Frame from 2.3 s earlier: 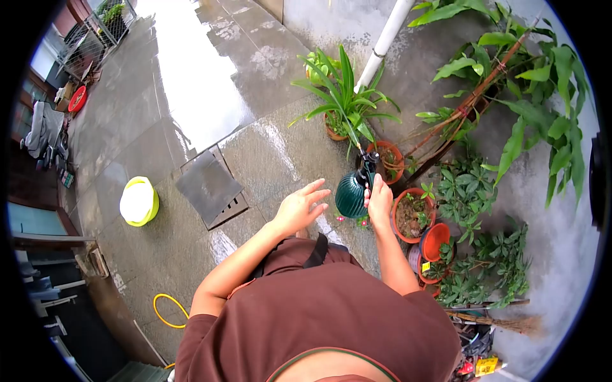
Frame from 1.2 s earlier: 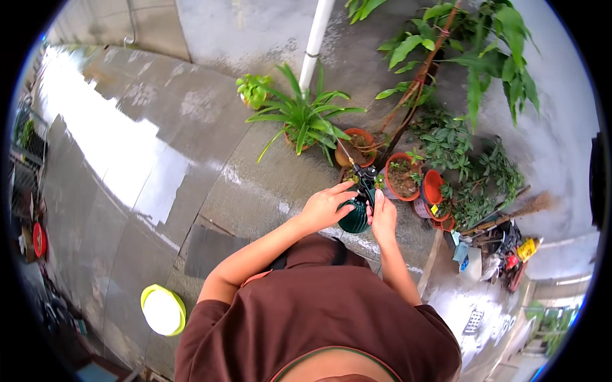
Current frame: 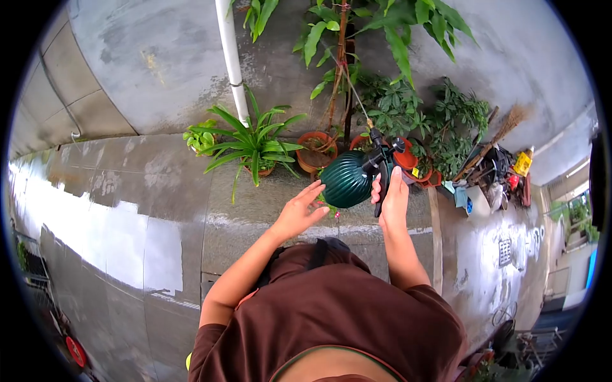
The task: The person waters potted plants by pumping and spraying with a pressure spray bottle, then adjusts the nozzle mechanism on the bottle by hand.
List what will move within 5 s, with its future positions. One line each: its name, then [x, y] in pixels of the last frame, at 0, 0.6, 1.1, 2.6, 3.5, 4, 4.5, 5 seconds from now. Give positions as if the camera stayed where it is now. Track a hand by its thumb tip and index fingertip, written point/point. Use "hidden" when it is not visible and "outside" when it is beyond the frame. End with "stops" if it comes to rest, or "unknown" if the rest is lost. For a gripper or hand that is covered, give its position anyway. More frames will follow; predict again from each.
dark green pressure spray bottle: [355, 176] [364, 206] [349, 220] [360, 200] [351, 204] [342, 204] [344, 207] [344, 211]
left hand: [326, 211]/[325, 187] [353, 199]/[356, 173] [352, 200]/[351, 183] [334, 176]/[328, 178] [330, 174]/[323, 178] [331, 173]/[323, 178] [330, 176]/[323, 181] [339, 177]/[330, 180]
right hand: [399, 166]/[377, 178] [388, 192]/[375, 205] [360, 203]/[359, 217] [357, 198]/[365, 207] [348, 199]/[355, 210] [345, 198]/[349, 208] [347, 201]/[351, 212] [352, 204]/[354, 213]

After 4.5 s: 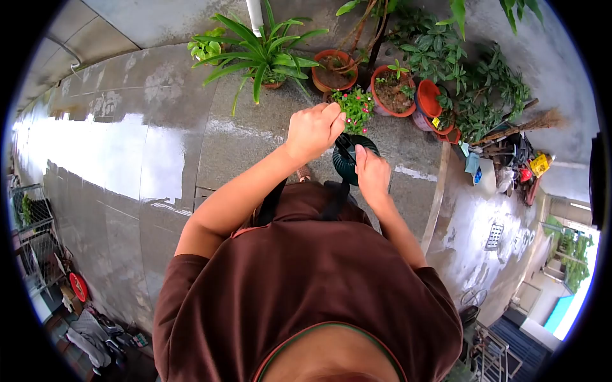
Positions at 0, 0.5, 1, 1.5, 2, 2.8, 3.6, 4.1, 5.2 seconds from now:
dark green pressure spray bottle: [352, 156] [350, 160] [351, 158] [353, 162] [353, 164] [353, 166] [361, 159] [357, 162] [362, 149]
left hand: [342, 115]/[331, 119] [353, 119]/[340, 119] [354, 121]/[341, 119] [350, 128]/[343, 111] [343, 131]/[341, 112] [339, 132]/[339, 112] [345, 133]/[345, 110] [342, 132]/[339, 120] [333, 132]/[334, 114]
right hand: [356, 147]/[359, 160] [362, 151]/[362, 161] [364, 150]/[365, 161] [369, 153]/[367, 165] [369, 152]/[368, 164] [366, 152]/[368, 165] [376, 147]/[375, 162] [372, 148]/[372, 163] [374, 137]/[375, 148]

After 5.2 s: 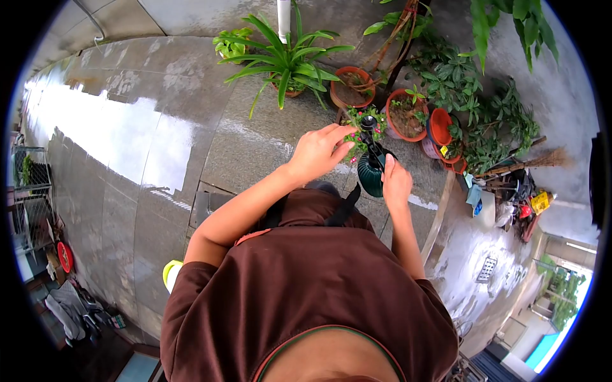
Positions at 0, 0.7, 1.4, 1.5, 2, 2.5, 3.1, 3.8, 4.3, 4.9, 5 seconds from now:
dark green pressure spray bottle: [374, 166] [365, 160] [339, 148] [336, 147] [334, 149] [337, 150] [338, 144] [357, 157] [366, 169] [348, 146] [343, 145]
left hand: [351, 146]/[355, 129] [342, 145]/[343, 139] [320, 136]/[314, 100] [315, 135]/[308, 99] [308, 135]/[304, 101] [315, 136]/[311, 102] [315, 137]/[311, 102] [329, 146]/[330, 113] [337, 150]/[339, 122] [329, 142]/[332, 110] [325, 141]/[326, 108]
right hand: [387, 156]/[386, 168] [381, 150]/[378, 164] [353, 137]/[353, 149] [349, 134]/[350, 146] [348, 135]/[351, 149] [352, 136]/[353, 147] [352, 133]/[352, 147] [368, 146]/[370, 158] [376, 154]/[380, 163] [364, 137]/[361, 152] [360, 136]/[358, 150]

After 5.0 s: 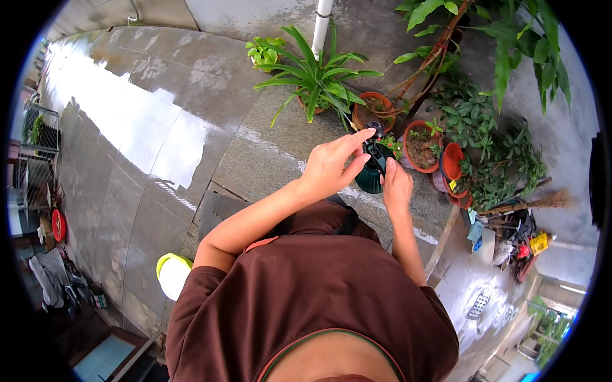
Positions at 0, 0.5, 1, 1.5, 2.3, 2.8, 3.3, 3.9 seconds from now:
dark green pressure spray bottle: [372, 165] [368, 164] [371, 170] [374, 167] [375, 170] [389, 192] [392, 179] [373, 167]
left hand: [364, 158]/[373, 129] [357, 154]/[363, 126] [361, 154]/[369, 130] [362, 154]/[372, 130] [362, 154]/[372, 131] [361, 172]/[373, 145] [373, 174]/[389, 144] [365, 160]/[378, 130]
right hand: [389, 159]/[384, 172] [385, 156]/[381, 172] [387, 161]/[385, 173] [391, 160]/[386, 172] [390, 161]/[387, 173] [398, 177]/[400, 188] [406, 175]/[403, 185] [391, 160]/[384, 172]

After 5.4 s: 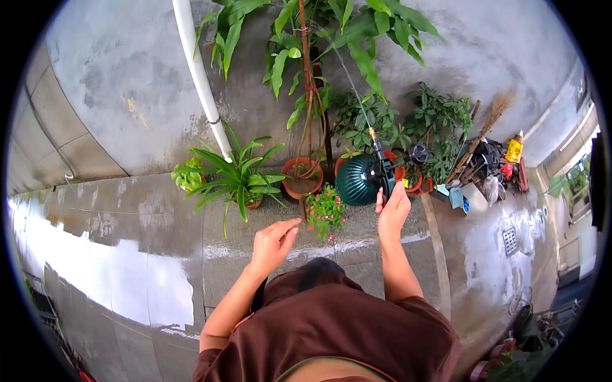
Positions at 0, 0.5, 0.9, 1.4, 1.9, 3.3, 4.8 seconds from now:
dark green pressure spray bottle: [366, 178] [363, 190] [386, 178] [385, 188] [396, 178] [392, 177] [377, 187]
left hand: [295, 230]/[298, 220] [322, 221]/[325, 199] [362, 223]/[369, 187] [362, 233]/[371, 205] [369, 228]/[379, 200] [366, 227]/[374, 202] [357, 229]/[359, 211]
right hand: [401, 182]/[380, 192] [394, 189]/[376, 202] [417, 193]/[393, 198] [414, 200]/[392, 208] [430, 202]/[403, 204] [427, 202]/[400, 205] [402, 195]/[385, 208]

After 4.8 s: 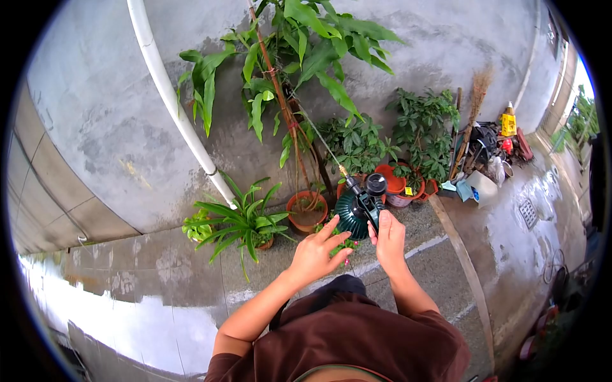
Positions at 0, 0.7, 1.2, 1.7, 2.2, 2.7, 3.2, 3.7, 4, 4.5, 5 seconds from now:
dark green pressure spray bottle: [358, 209] [336, 213] [350, 210] [368, 207] [361, 227] [380, 241] [381, 243] [382, 253] [378, 259] [369, 253] [375, 247]
left hand: [348, 252]/[348, 235] [336, 253]/[331, 240] [345, 247]/[342, 234] [362, 248]/[362, 230] [352, 256]/[351, 241] [356, 266]/[360, 252] [379, 259]/[388, 237] [390, 258]/[401, 238] [386, 259]/[394, 239] [373, 252]/[378, 236] [374, 232]/[380, 212]
right hand: [383, 211]/[371, 227] [365, 219]/[357, 229] [389, 211]/[367, 224] [409, 216]/[386, 224] [386, 219]/[371, 234] [400, 228]/[387, 241] [400, 236]/[388, 248] [397, 245]/[387, 258] [387, 248]/[383, 259] [380, 245]/[375, 256] [382, 245]/[379, 255]

